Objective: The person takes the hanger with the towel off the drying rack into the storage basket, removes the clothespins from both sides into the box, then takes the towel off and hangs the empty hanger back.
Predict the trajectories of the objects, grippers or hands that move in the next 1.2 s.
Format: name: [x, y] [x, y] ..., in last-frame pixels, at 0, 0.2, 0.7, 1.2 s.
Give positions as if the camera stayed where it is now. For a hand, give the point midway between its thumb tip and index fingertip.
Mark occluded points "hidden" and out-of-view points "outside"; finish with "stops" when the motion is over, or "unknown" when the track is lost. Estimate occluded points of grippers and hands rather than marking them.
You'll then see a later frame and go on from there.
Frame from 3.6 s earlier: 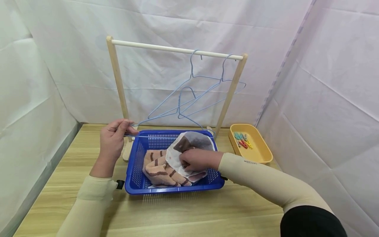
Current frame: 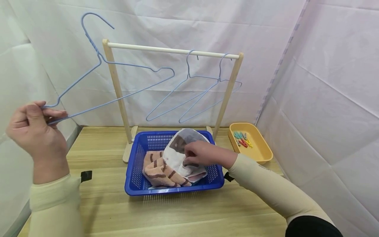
light blue wire hanger: [108, 80] [109, 75] [134, 84] [141, 88]
left hand: [34, 102] [44, 98] [85, 96] [95, 104]

